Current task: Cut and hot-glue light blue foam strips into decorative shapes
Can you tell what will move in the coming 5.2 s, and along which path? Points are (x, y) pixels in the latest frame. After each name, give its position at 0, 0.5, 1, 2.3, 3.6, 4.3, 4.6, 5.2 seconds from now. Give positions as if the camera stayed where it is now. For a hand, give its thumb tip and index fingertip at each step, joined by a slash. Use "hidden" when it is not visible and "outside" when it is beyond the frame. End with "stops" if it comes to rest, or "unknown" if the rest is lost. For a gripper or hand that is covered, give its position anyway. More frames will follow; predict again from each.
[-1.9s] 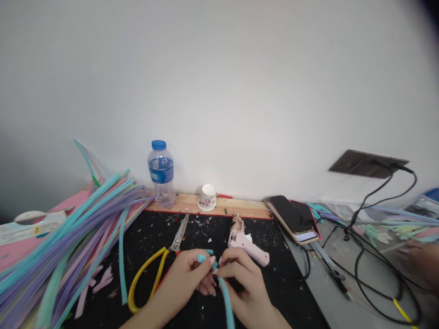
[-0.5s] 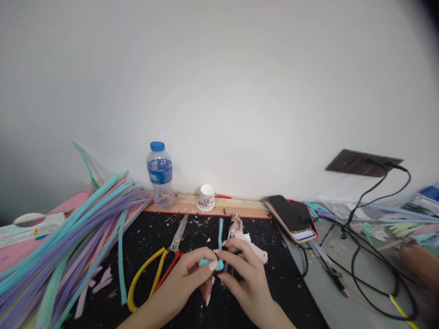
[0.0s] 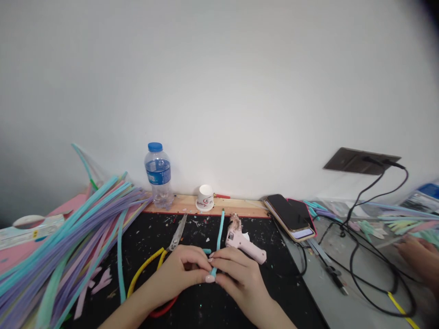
light blue foam strip: (213, 271) (211, 270) (210, 272) (219, 266) (213, 253) (206, 261) (216, 263) (219, 269)
left hand: (214, 276)/(214, 278) (214, 272)/(209, 269) (215, 275)/(210, 271) (211, 251)/(215, 265) (211, 254)/(212, 258) (210, 249)/(211, 243) (214, 254)/(209, 254) (220, 279)/(220, 275)
right hand: (215, 276)/(207, 266) (219, 266)/(214, 262) (221, 269)/(214, 282) (232, 259)/(228, 273) (222, 258)/(219, 266) (229, 256)/(220, 246) (233, 249)/(233, 246) (219, 259)/(226, 267)

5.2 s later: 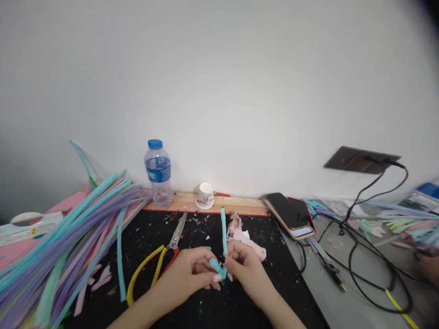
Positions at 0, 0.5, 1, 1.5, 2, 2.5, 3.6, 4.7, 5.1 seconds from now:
light blue foam strip: (219, 268) (214, 277) (215, 280) (216, 265) (213, 265) (213, 256) (206, 259) (215, 259) (214, 258)
left hand: (221, 277)/(220, 274) (223, 292)/(224, 290) (224, 294)/(219, 298) (220, 267)/(221, 279) (222, 272)/(219, 281) (210, 249)/(205, 255) (214, 253)/(208, 265) (212, 258)/(220, 261) (209, 255)/(213, 267)
right hand: (219, 257)/(226, 265) (213, 270)/(221, 268) (214, 266)/(224, 265) (230, 259)/(215, 256) (224, 264)/(212, 260) (227, 261)/(218, 262) (215, 262)/(218, 273) (223, 257)/(218, 260) (222, 260)/(221, 266)

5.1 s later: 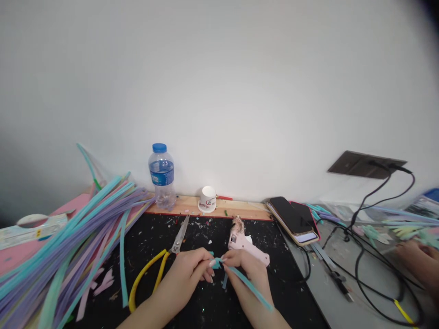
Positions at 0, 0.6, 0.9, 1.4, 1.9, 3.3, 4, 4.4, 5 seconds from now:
light blue foam strip: (217, 263) (218, 259) (215, 260) (214, 254) (215, 254) (219, 257) (216, 260) (213, 286) (221, 310)
left hand: (212, 260)/(216, 273) (214, 256)/(218, 259) (213, 258)/(216, 264) (212, 247)/(206, 267) (213, 248)/(204, 267) (221, 256)/(214, 275) (219, 256)/(212, 274) (213, 277)/(209, 291) (215, 311)/(212, 322)
right hand: (226, 266)/(224, 272) (227, 266)/(222, 268) (228, 268)/(220, 268) (224, 288)/(214, 277) (220, 280)/(211, 272) (218, 269)/(221, 265) (217, 273)/(223, 277) (216, 293)/(218, 285) (223, 286)/(229, 278)

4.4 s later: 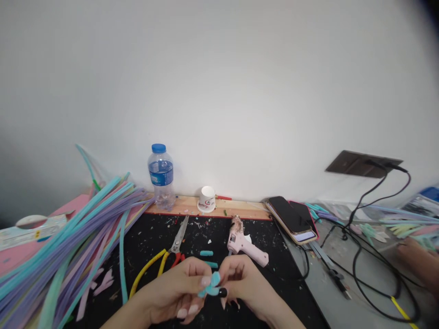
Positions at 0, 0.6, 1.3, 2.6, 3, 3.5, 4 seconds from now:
light blue foam strip: (213, 285) (220, 308) (218, 282) (219, 258) (217, 262) (215, 264) (210, 265)
left hand: (213, 276)/(208, 290) (214, 309)/(212, 321) (220, 285)/(215, 298) (220, 259)/(212, 267) (216, 253)/(213, 265) (220, 263)/(212, 275) (213, 250)/(211, 269)
right hand: (215, 292)/(217, 284) (222, 285)/(228, 277) (224, 265)/(226, 265) (222, 264)/(217, 272) (219, 265)/(218, 271) (219, 273)/(214, 276) (219, 270)/(214, 280)

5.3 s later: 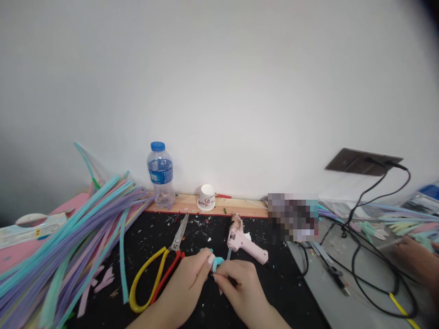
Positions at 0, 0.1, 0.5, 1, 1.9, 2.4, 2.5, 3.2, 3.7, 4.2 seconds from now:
light blue foam strip: (217, 263) (217, 265) (216, 259) (216, 254) (217, 252) (202, 229) (203, 230) (202, 231) (202, 230) (207, 235)
left hand: (213, 257)/(210, 277) (214, 257)/(210, 277) (213, 251)/(211, 270) (214, 258)/(223, 254) (210, 257)/(219, 265) (202, 236)/(203, 230) (203, 236)/(203, 231) (203, 239)/(204, 234) (203, 239)/(203, 234) (208, 243)/(209, 239)
right hand: (215, 274)/(219, 293) (216, 275)/(216, 294) (219, 265)/(218, 284) (225, 259)/(220, 267) (235, 247)/(219, 260) (248, 252)/(246, 229) (249, 250)/(247, 231) (233, 251)/(229, 240) (234, 249)/(237, 242) unknown

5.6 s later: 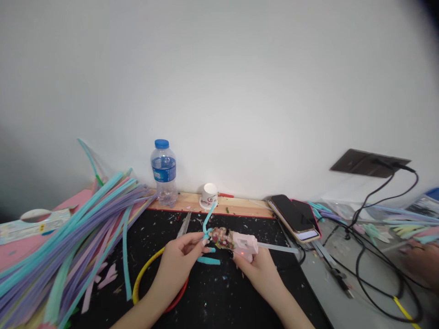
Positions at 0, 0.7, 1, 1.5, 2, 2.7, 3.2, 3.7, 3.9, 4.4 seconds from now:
light blue foam strip: (206, 233) (206, 232) (206, 231) (206, 228) (222, 250) (217, 243) (216, 242) (223, 257) stops
left hand: (208, 241)/(209, 235) (207, 240)/(208, 235) (207, 239)/(207, 233) (206, 237)/(206, 232) (218, 259)/(225, 257) (216, 246)/(217, 243) (214, 245)/(215, 241) (221, 259)/(221, 258) (222, 263)/(219, 263) (222, 261)/(217, 261)
right hand: (234, 252)/(230, 252) (236, 253)/(229, 246) (236, 253)/(229, 246) (242, 246)/(243, 252) (244, 252)/(246, 225) (237, 256)/(230, 258) (238, 252)/(229, 256) (237, 253)/(230, 259) (237, 254)/(231, 255) (236, 258)/(224, 259)

